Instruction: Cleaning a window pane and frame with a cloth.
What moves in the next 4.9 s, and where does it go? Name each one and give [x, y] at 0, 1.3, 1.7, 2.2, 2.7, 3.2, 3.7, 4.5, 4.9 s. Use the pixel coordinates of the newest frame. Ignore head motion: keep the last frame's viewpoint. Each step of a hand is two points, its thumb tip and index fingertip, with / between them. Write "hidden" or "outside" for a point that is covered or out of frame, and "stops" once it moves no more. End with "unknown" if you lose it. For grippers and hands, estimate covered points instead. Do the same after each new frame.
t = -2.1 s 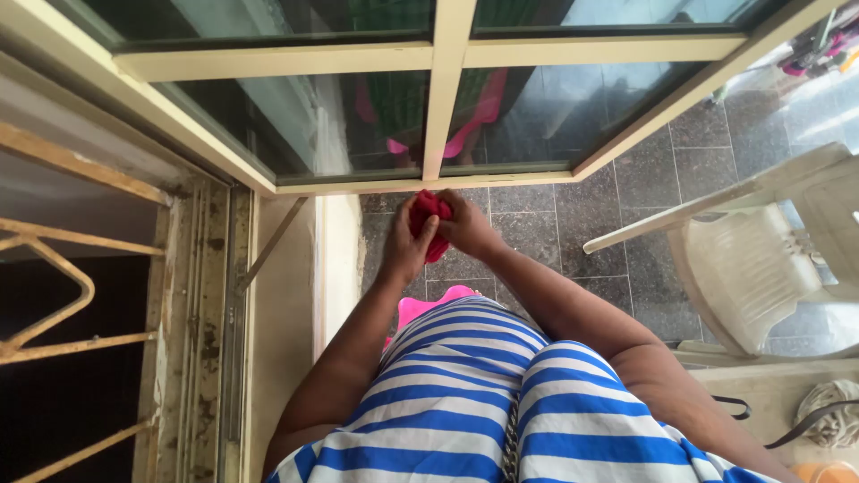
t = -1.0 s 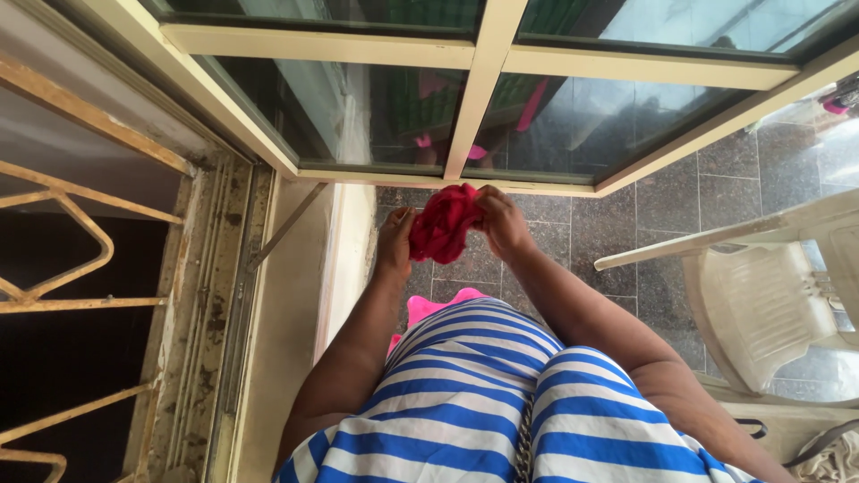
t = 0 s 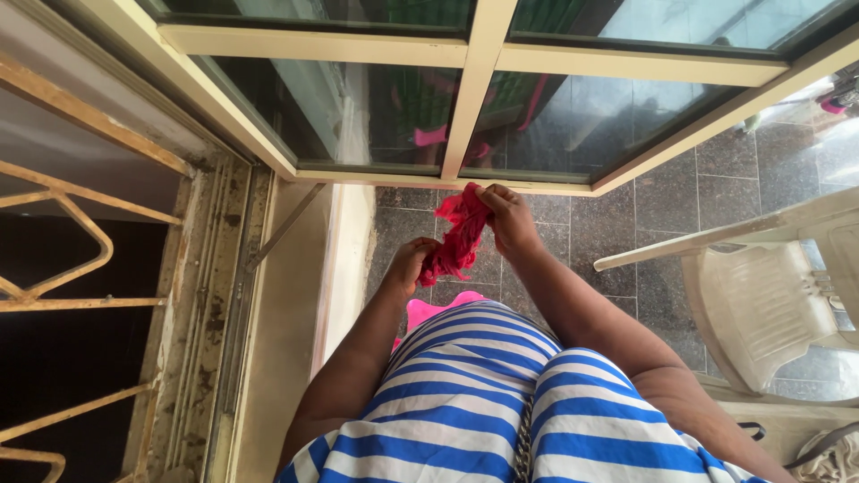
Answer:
red cleaning cloth: [458, 233] [407, 112] [415, 148] [365, 104] [389, 160] [246, 119] [389, 191] [372, 183] [244, 110]
left hand: [433, 246]/[439, 246] [410, 131]/[396, 101] [431, 158]/[414, 144] [382, 102]/[350, 87] [382, 161]/[366, 146] [247, 111]/[201, 99] [368, 178]/[366, 157] [357, 181]/[361, 162] [257, 130]/[225, 102]
right hand: [481, 189]/[480, 200] [498, 169]/[493, 157] [517, 165]/[515, 154] [500, 177]/[494, 168] [475, 182]/[469, 174] [464, 190]/[458, 183] [426, 196]/[422, 158] [398, 210]/[406, 158] [412, 224]/[407, 202]

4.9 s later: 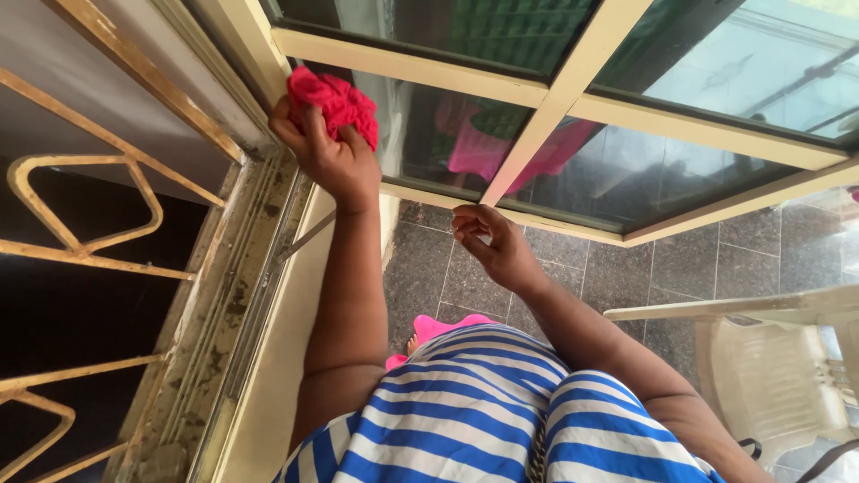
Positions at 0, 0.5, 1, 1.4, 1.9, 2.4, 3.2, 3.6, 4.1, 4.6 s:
red cleaning cloth: [331, 106] [367, 182] [324, 136] [350, 184] [377, 188] [439, 207] [437, 206] [393, 194] [453, 208] [469, 172]
left hand: [336, 126]/[320, 96] [360, 191]/[347, 172] [329, 149]/[304, 120] [352, 190]/[332, 171] [375, 189]/[365, 177] [434, 209]/[429, 194] [439, 203]/[412, 190] [390, 188]/[371, 185] [449, 203]/[433, 195] [457, 156]/[443, 149]
right hand: [459, 235]/[457, 214] [463, 235]/[458, 221] [468, 233]/[463, 220] [469, 235]/[465, 219] [462, 238]/[457, 226] [452, 243]/[445, 232] [457, 238]/[451, 225] [502, 223]/[498, 215] stops

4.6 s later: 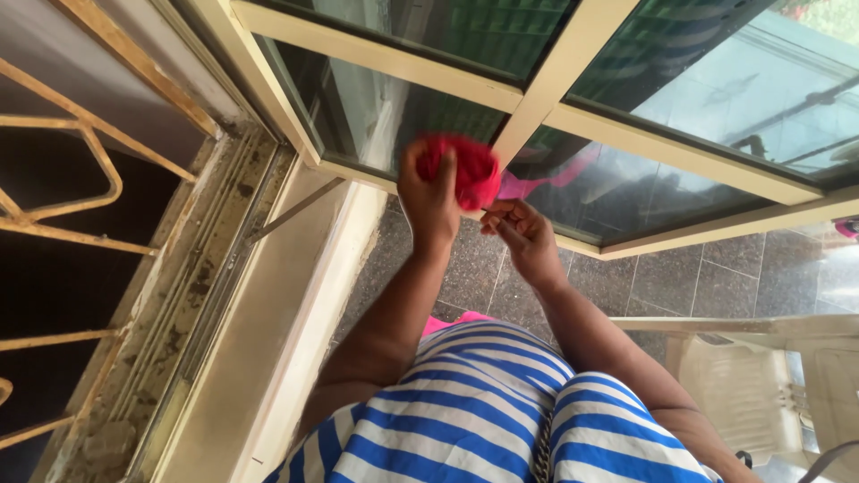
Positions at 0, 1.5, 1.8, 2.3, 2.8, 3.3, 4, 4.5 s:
red cleaning cloth: [460, 169] [427, 197] [436, 183] [405, 137] [315, 138] [354, 111] [332, 128] [307, 174]
left hand: [450, 152]/[436, 144] [416, 183]/[412, 176] [410, 170]/[419, 161] [350, 182]/[368, 158] [270, 169]/[280, 157] [216, 173]/[220, 158] [200, 172]/[204, 158] [194, 175]/[200, 160]
right hand: [494, 219]/[489, 211] [431, 225]/[446, 180] [427, 213]/[456, 165] [413, 151]/[435, 130] [302, 164]/[302, 128] [364, 135]/[372, 101] [344, 151]/[346, 133] [298, 180]/[297, 164]

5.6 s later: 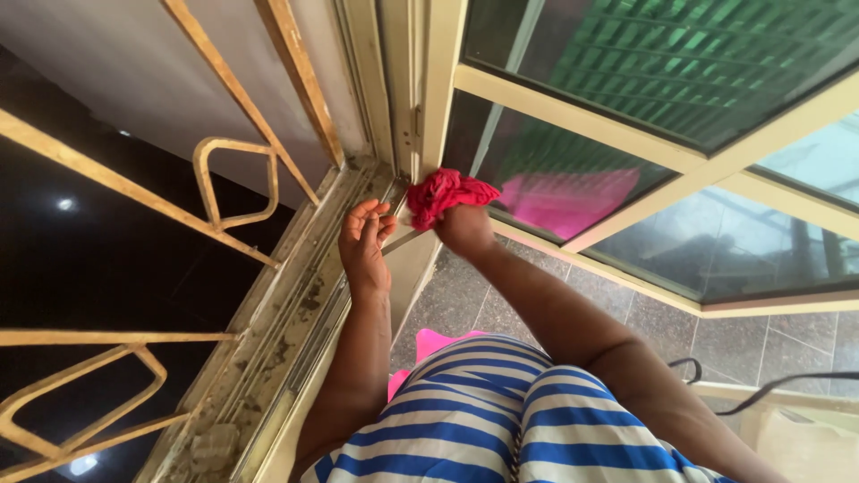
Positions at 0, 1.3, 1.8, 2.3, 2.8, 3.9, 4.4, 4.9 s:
red cleaning cloth: [447, 196] [443, 156] [433, 186] [492, 98] [624, 153] [559, 132] [783, 10] [570, 125]
left hand: [373, 214]/[374, 202] [438, 162]/[428, 136] [433, 189]/[423, 180] [466, 96]/[458, 54] [605, 171]/[618, 125] [541, 152]/[540, 107] [726, 16]/outside [548, 144]/[559, 115]
right hand: [426, 215]/[424, 195] [450, 181]/[458, 160] [440, 210]/[444, 194] [486, 158]/[491, 115] [625, 202]/[638, 186] [549, 191]/[560, 166] [730, 101]/[775, 62] [571, 174]/[585, 158]

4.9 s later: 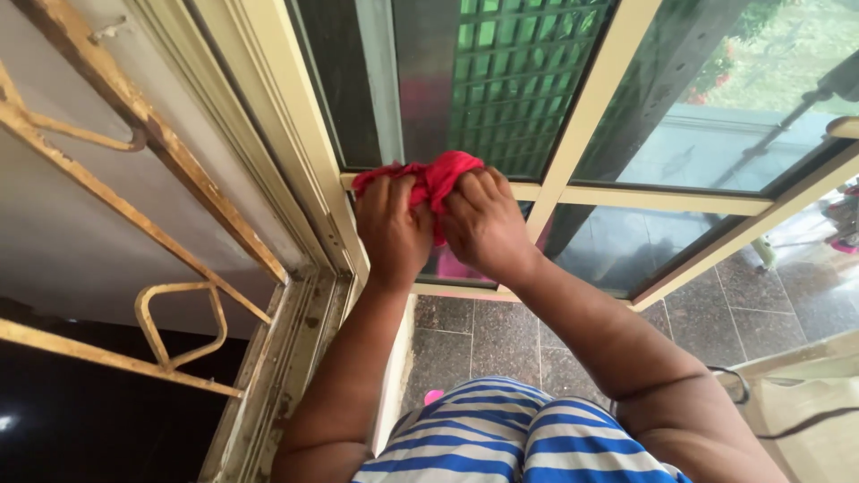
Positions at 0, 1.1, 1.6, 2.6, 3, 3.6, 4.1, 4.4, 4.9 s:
red cleaning cloth: [425, 182] [418, 134] [462, 214] [504, 158] [475, 47] [375, 139] [348, 62] [288, 64] [324, 155]
left hand: [418, 200]/[414, 177] [391, 163]/[376, 135] [479, 217]/[427, 158] [436, 218]/[427, 179] [398, 42]/[395, 12] [369, 183]/[357, 164] [310, 83]/[309, 65] [326, 156]/[302, 131] [359, 187]/[331, 180]
right hand: [441, 218]/[444, 203] [423, 190]/[428, 168] [484, 208]/[482, 188] [591, 147]/[617, 99] [469, 103]/[501, 26] [390, 198]/[370, 160] [350, 65]/outside [296, 115]/[269, 49] [329, 170]/[304, 140]

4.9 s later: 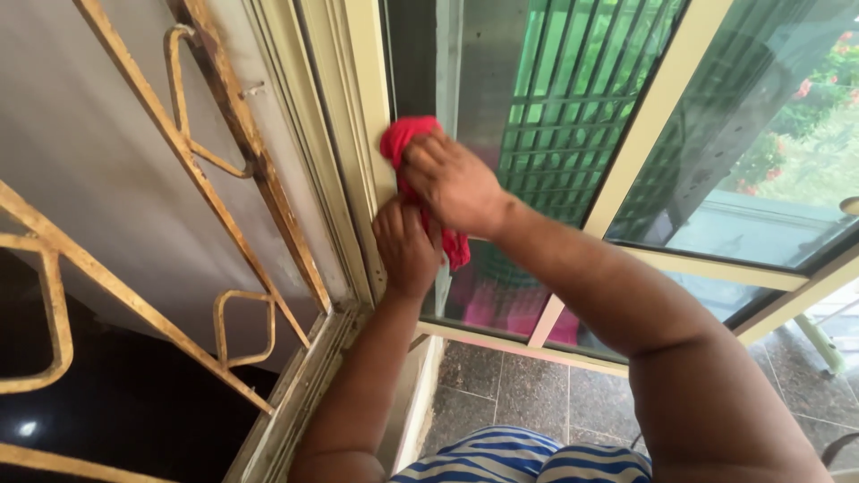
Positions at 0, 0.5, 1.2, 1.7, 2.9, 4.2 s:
red cleaning cloth: [417, 181] [390, 79] [389, 92] [477, 71] [604, 221] [855, 146]
left hand: [441, 213]/[416, 203] [383, 82]/[364, 45] [389, 133]/[370, 110] [478, 108]/[468, 60] [576, 256]/[574, 230] unknown
right hand: [420, 193]/[405, 166] [386, 43]/[380, 4] [391, 109]/[367, 60] [493, 78]/[492, 22] [593, 254]/[601, 224] outside

